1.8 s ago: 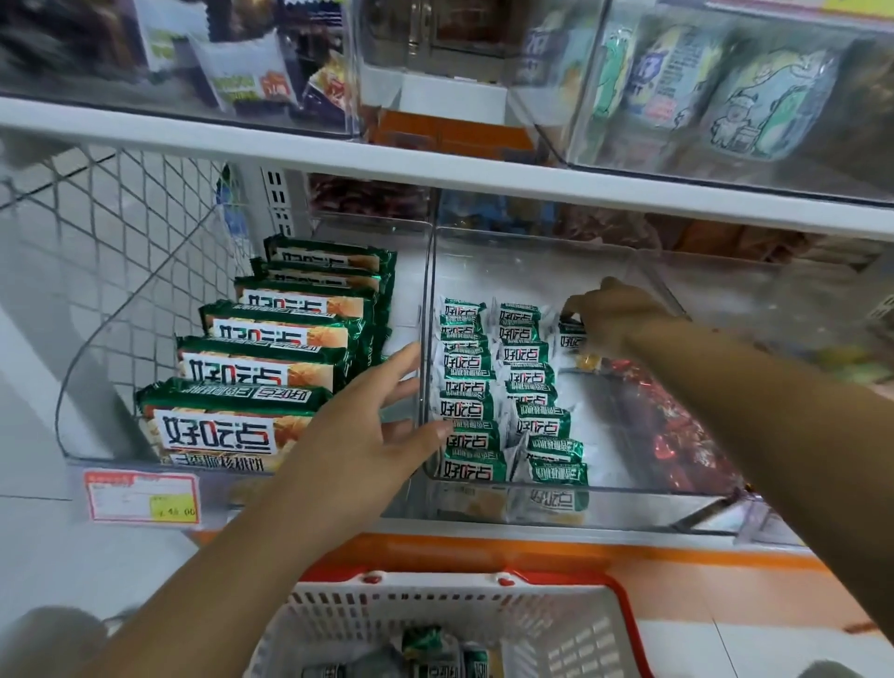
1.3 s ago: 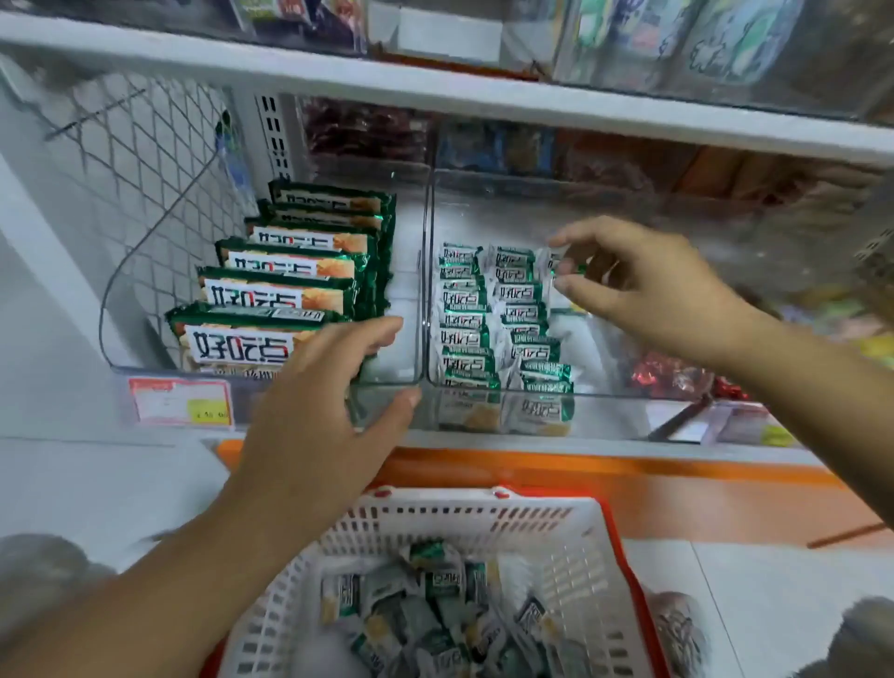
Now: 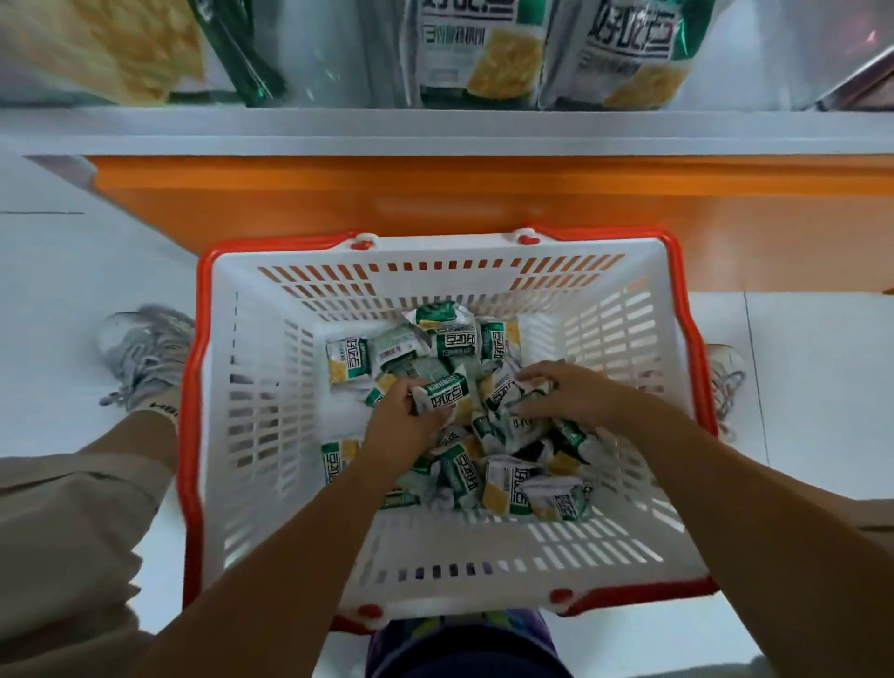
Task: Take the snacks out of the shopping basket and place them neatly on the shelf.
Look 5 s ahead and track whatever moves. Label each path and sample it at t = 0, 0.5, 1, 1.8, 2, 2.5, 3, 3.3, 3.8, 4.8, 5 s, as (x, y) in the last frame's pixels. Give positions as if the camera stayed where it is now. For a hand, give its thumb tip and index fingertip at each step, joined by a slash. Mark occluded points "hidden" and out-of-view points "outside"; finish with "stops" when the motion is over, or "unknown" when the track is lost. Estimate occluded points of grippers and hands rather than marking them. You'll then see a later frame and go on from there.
small green-white biscuit packet: (520, 394) (525, 413) (554, 349) outside outside outside outside stops
small green-white biscuit packet: hidden hidden (448, 368) outside outside outside outside outside outside outside outside
small green-white biscuit packet: (441, 393) (417, 402) (442, 341) hidden hidden hidden hidden hidden hidden hidden hidden
left hand: (452, 407)/(428, 397) (424, 414)/(394, 378) (463, 336)/(438, 303) unknown
right hand: (511, 407)/(511, 383) (517, 444)/(533, 394) (562, 380)/(555, 319) unknown

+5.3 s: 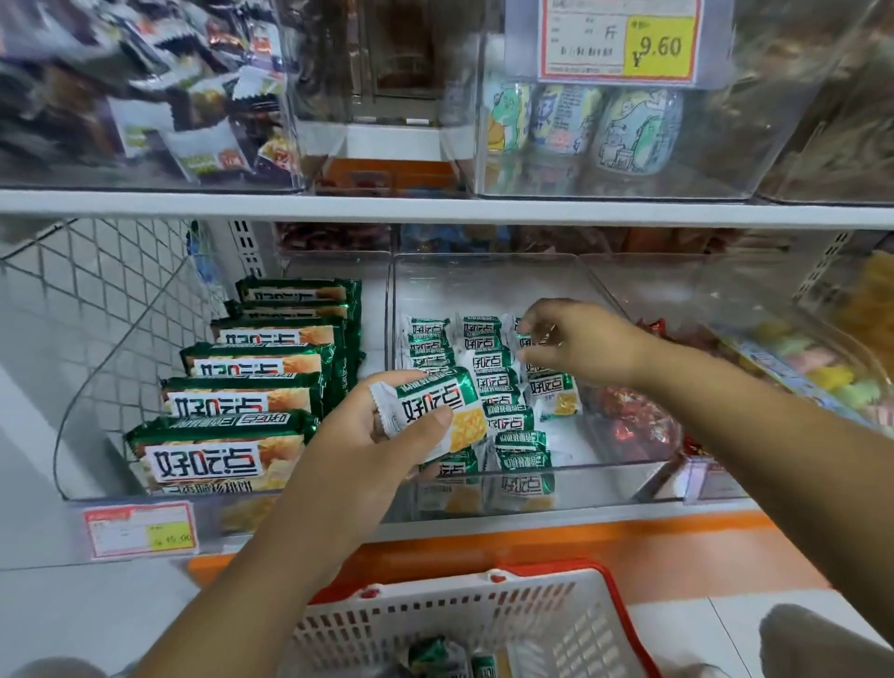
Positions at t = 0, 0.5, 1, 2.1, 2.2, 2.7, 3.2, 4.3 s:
small green-white biscuit packet: (434, 411) (531, 378) (560, 403) hidden hidden (561, 418) stops
small green-white biscuit packet: hidden hidden hidden outside outside outside outside (573, 367)
small green-white biscuit packet: hidden hidden hidden hidden hidden outside (515, 647) (433, 405)
small green-white biscuit packet: hidden hidden hidden outside outside outside (457, 627) (378, 374)
left hand: (447, 408)/(433, 374) (433, 411)/(410, 343) (412, 426)/(382, 347) outside outside outside outside/(461, 592) (431, 415)/(367, 351)
right hand: (514, 357)/(521, 336) (545, 377)/(538, 332) (570, 402)/(541, 377) outside outside outside outside/(536, 633) (590, 380)/(568, 337)

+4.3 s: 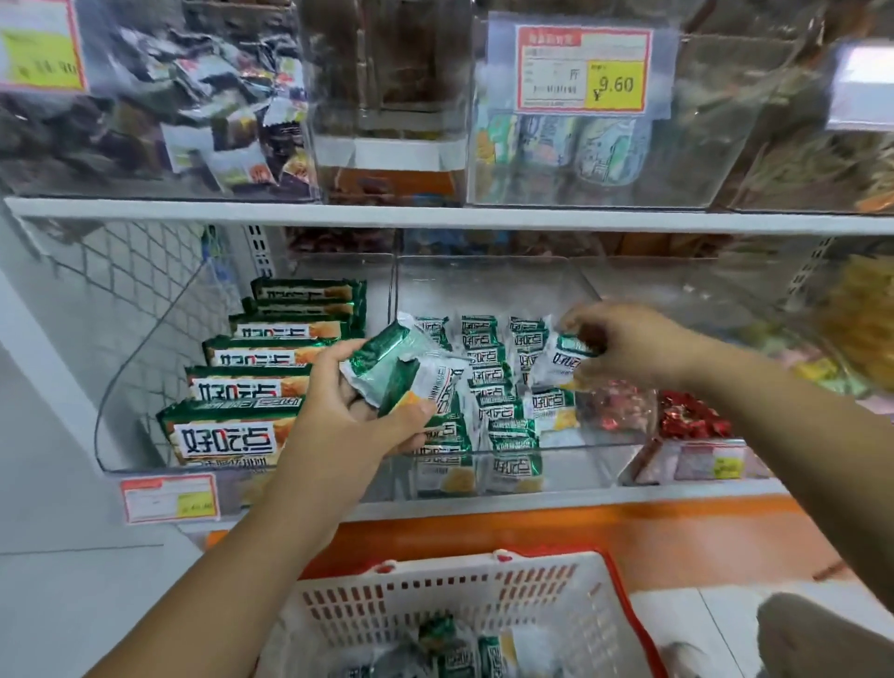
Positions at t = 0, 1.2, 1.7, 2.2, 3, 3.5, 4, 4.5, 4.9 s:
small green-white biscuit packet: (562, 361) (555, 399) (555, 399) hidden hidden hidden hidden hidden hidden
small green-white biscuit packet: (430, 387) (493, 455) (553, 352) (568, 419) (567, 428) (567, 428) (567, 428) (567, 428) hidden
small green-white biscuit packet: (383, 361) (434, 424) (422, 406) (425, 407) (446, 409) (490, 435) (495, 423) (577, 365) (574, 451)
left hand: (429, 397)/(373, 340) (478, 479)/(438, 393) (433, 425)/(413, 371) (429, 420)/(417, 382) (448, 427)/(436, 393) (481, 430)/(489, 419) (500, 448)/(469, 372) (409, 417)/(388, 347) (407, 428)/(389, 359)
right hand: (576, 373)/(557, 334) (517, 440)/(514, 442) (558, 368)/(570, 341) (568, 428)/(545, 395) (513, 390)/(501, 353) (502, 466)/(489, 421) (515, 455)/(510, 394) (577, 374)/(571, 345) (575, 449)/(550, 419)

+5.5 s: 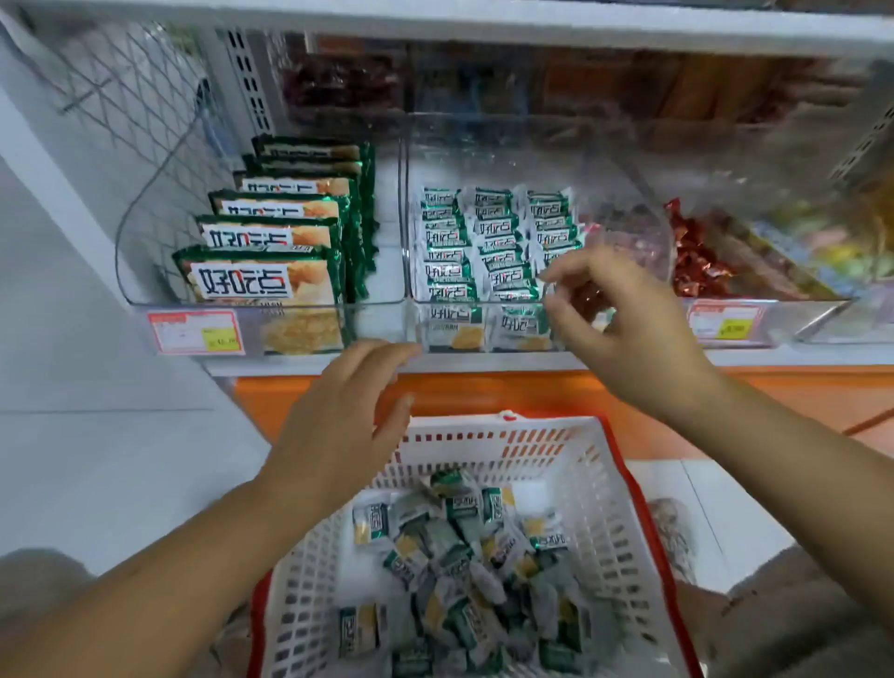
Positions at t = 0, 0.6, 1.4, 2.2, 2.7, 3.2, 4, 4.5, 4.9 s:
small green-white biscuit packet: hidden (463, 624) (447, 649) (473, 450) (497, 225) (439, 177) (439, 160) stops
small green-white biscuit packet: hidden hidden (429, 603) (427, 420) (361, 254) (357, 214) (412, 219) (480, 181) (445, 194)
small green-white biscuit packet: hidden (400, 614) (397, 612) (397, 412) (303, 200) (301, 162) (336, 176) (299, 171) (329, 164)
left hand: (411, 392)/(422, 342) (400, 624)/(392, 591) (408, 633)/(396, 609) (437, 457)/(398, 392) (374, 222)/(303, 152) (354, 199)/(316, 154) (389, 199)/(352, 165) (319, 168)/(294, 139) (344, 170)/(332, 146)
right hand: (548, 296)/(541, 275) (460, 573)/(465, 550) (440, 646)/(449, 600) (481, 460)/(475, 449) (492, 228)/(514, 206) (444, 174)/(453, 157) (426, 215)/(417, 191) (481, 184)/(496, 179) (443, 203)/(469, 178)

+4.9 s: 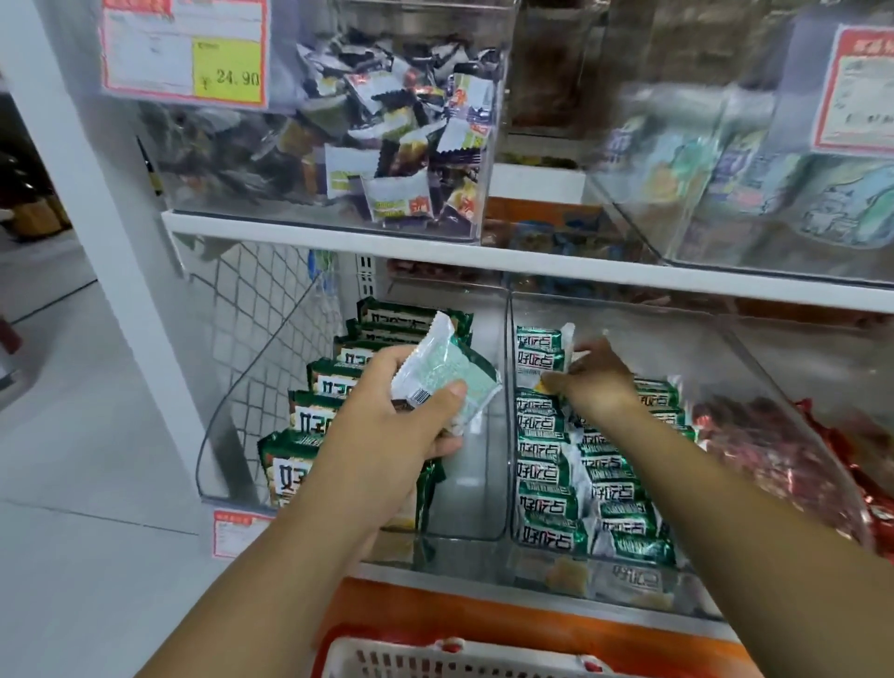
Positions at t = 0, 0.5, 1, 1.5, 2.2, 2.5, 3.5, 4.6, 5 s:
small green-white biscuit packet: (446, 375) (506, 421) (540, 468) (559, 415) (541, 387) (541, 375) stops
left hand: (461, 381)/(451, 353) (538, 456)/(531, 405) (549, 487)/(544, 453) (520, 464)/(494, 401) (537, 490)/(517, 394) (494, 656)/(506, 597) outside outside outside/(484, 661)
right hand: (539, 377)/(569, 351) (558, 451)/(536, 432) (581, 540)/(586, 482) (594, 437)/(594, 412) (554, 376)/(580, 336) (680, 593)/(677, 566) outside outside outside

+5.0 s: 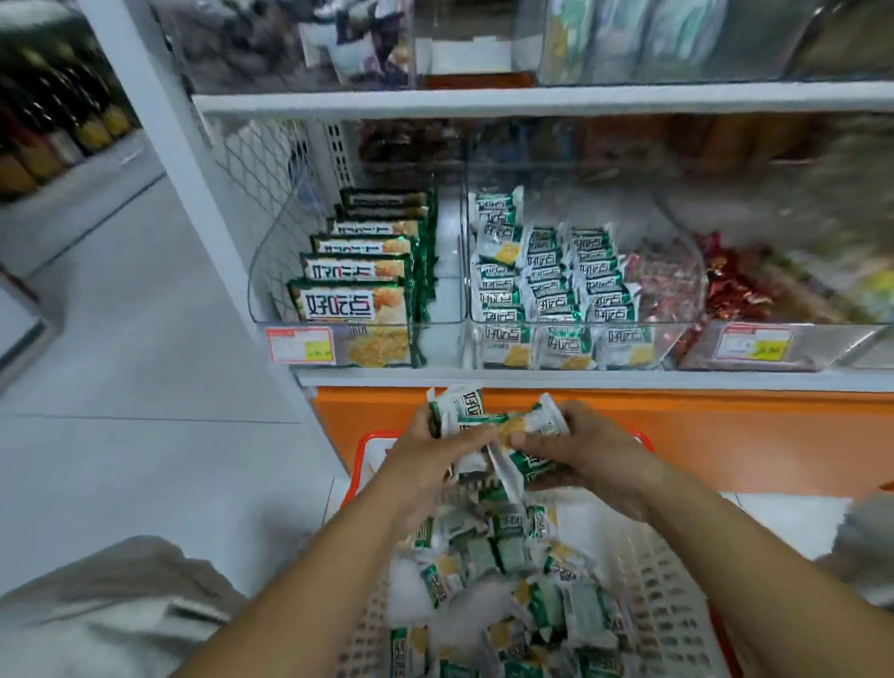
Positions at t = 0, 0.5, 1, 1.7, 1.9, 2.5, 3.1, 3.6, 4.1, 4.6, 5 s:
small green-white biscuit packet: (529, 439) (543, 242) (503, 246) (496, 234) (496, 234) (496, 234) (496, 234) (496, 234) (496, 234) (496, 234) hidden
small green-white biscuit packet: (478, 436) (474, 259) (421, 229) (431, 230) (441, 223) (503, 249) (499, 250) (499, 250) (499, 250) (499, 250) hidden
small green-white biscuit packet: (455, 411) (445, 229) (392, 198) (404, 200) (411, 193) (415, 231) (455, 240) (519, 257) (499, 280) (499, 280) hidden
left hand: (500, 423)/(463, 401) (505, 238)/(429, 204) (427, 222)/(395, 196) (441, 230)/(414, 202) (450, 224)/(428, 199) (426, 219)/(401, 207) (459, 243)/(445, 231) (478, 272)/(455, 221) (470, 291)/(459, 244) (454, 511)/(450, 486) (439, 581)/(429, 555)
right hand: (511, 443)/(522, 422) (532, 280)/(556, 296) (502, 247)/(524, 218) (501, 216)/(530, 183) (484, 195)/(480, 206) (518, 256)/(518, 229) (513, 226)/(520, 207) (527, 254)/(519, 233) (514, 252)/(520, 218) (547, 505)/(545, 491) (534, 520)/(547, 498)

